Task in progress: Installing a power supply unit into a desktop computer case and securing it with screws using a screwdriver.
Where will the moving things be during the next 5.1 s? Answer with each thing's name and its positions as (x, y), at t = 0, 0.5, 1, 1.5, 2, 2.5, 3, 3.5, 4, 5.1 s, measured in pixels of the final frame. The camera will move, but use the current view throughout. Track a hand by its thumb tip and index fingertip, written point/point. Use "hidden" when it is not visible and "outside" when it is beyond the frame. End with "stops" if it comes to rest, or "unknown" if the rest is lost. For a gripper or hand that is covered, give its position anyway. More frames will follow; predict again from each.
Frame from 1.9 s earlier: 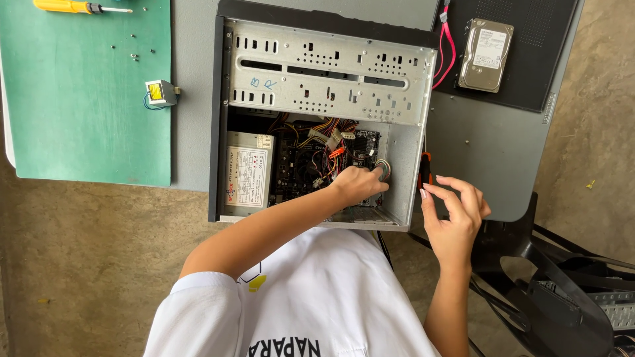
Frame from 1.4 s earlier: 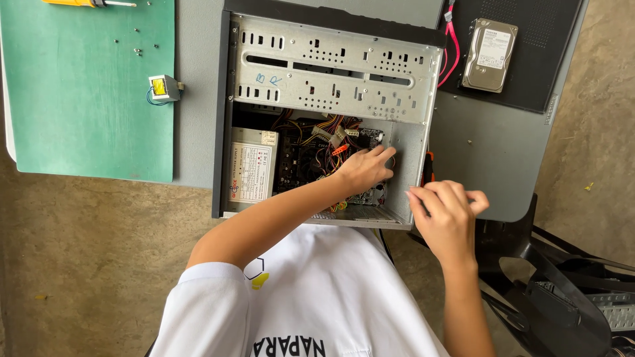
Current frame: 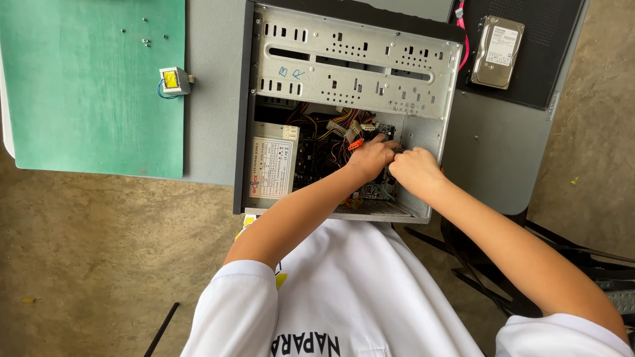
left hand: (379, 161)/(388, 164) (381, 154)/(386, 164) (378, 153)/(382, 160) (376, 154)/(381, 160) (374, 150)/(376, 157) (378, 149)/(381, 155) (382, 149)/(384, 155) stops
right hand: (405, 168)/(406, 177) (399, 175)/(401, 186) (400, 175)/(402, 181) (400, 178)/(400, 179) (395, 172)/(397, 173) (392, 177)/(396, 170) stops

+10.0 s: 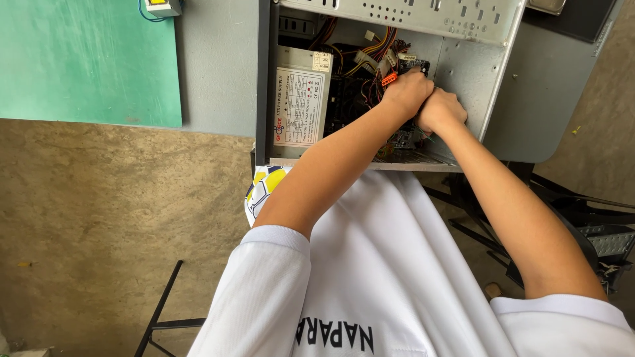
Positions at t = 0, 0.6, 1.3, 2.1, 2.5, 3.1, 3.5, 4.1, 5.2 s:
bundle of thin coloured front-panel wires: (431, 95) (433, 95) (439, 94) (423, 116) (423, 118) (425, 119) (436, 100) (437, 98) (440, 97)
left hand: (415, 87)/(421, 94) (421, 86)/(425, 93) (419, 86)/(424, 91) (419, 100)/(421, 98) (421, 101)/(421, 97) (420, 97)/(422, 97) (414, 91)/(421, 95) (417, 89)/(422, 93) (422, 93)/(428, 94)
right hand: (427, 124)/(429, 117) (432, 127)/(433, 117) (433, 129)/(433, 127) (433, 129)/(422, 131) (432, 129)/(423, 132) (437, 127)/(422, 132) (438, 136)/(425, 141) (427, 126)/(437, 132) (433, 124)/(432, 124)

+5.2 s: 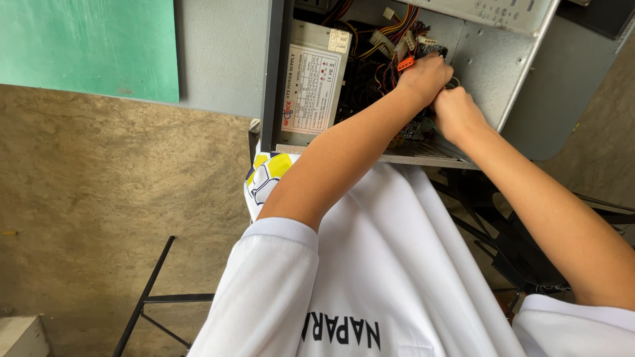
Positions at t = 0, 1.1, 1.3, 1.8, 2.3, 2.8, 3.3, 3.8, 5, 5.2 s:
bundle of thin coloured front-panel wires: (451, 84) (457, 82) (456, 81) (455, 80) (457, 80) (457, 80) (458, 79) (457, 79) (457, 74) (458, 73)
left hand: (432, 78)/(438, 80) (436, 76)/(442, 77) (435, 75)/(440, 77) (433, 72)/(439, 77) (436, 78)/(441, 79) (434, 72)/(440, 76) (436, 71)/(443, 73) (437, 70)/(440, 73) (441, 70)/(447, 65) (441, 69)/(448, 66)
right hand: (442, 113)/(441, 113) (450, 109)/(446, 111) (448, 108)/(447, 113) (451, 111)/(450, 116) (453, 110)/(450, 114) (448, 105)/(446, 107) (451, 103)/(448, 106) (452, 107)/(448, 112) (456, 100)/(451, 105) (459, 100)/(451, 106)

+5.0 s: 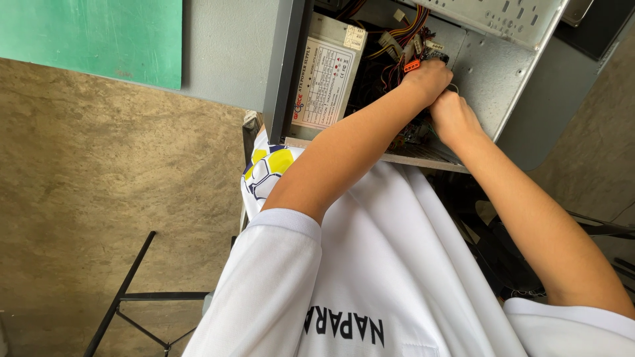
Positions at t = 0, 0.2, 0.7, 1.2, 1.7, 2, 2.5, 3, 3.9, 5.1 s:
bundle of thin coloured front-panel wires: (451, 89) (453, 88) (446, 96) (459, 102) (442, 105) (445, 103) (449, 104) (451, 105) (449, 103) (472, 105)
left hand: (435, 84)/(441, 80) (435, 83)/(442, 81) (422, 90)/(424, 92) (431, 109)/(441, 110) (431, 135)/(427, 142) (434, 137)/(432, 140) (439, 133)/(431, 135) (440, 132)/(430, 134) (440, 133)/(437, 135) (435, 114)/(449, 119)
right hand: (451, 114)/(445, 119) (453, 115)/(446, 119) (458, 111)/(462, 110) (518, 123)/(532, 120) (527, 124)/(518, 120) (529, 123)/(520, 119) (528, 125)/(517, 121) (531, 126)/(519, 122) (519, 124)/(512, 124) (515, 134)/(511, 132)

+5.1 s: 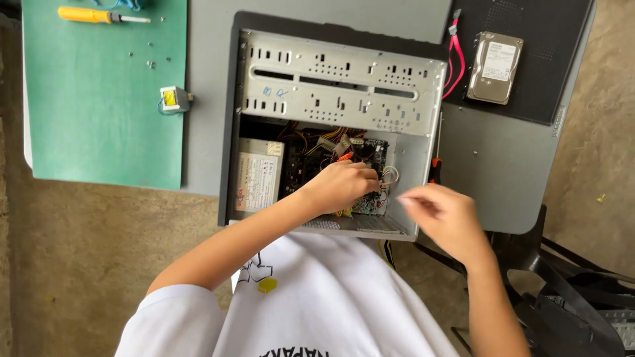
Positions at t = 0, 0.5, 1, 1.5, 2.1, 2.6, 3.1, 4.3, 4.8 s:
left hand: (361, 187)/(372, 190) (338, 204)/(346, 203) (342, 205)/(354, 199) (332, 210)/(342, 207) stops
right hand: (406, 199)/(402, 198) (384, 201)/(386, 206) (379, 195)/(381, 203) (380, 197)/(383, 205) (381, 200)/(385, 207) (381, 200)/(385, 206) (378, 200)/(383, 204) (379, 196)/(382, 204) (376, 203)/(379, 206)

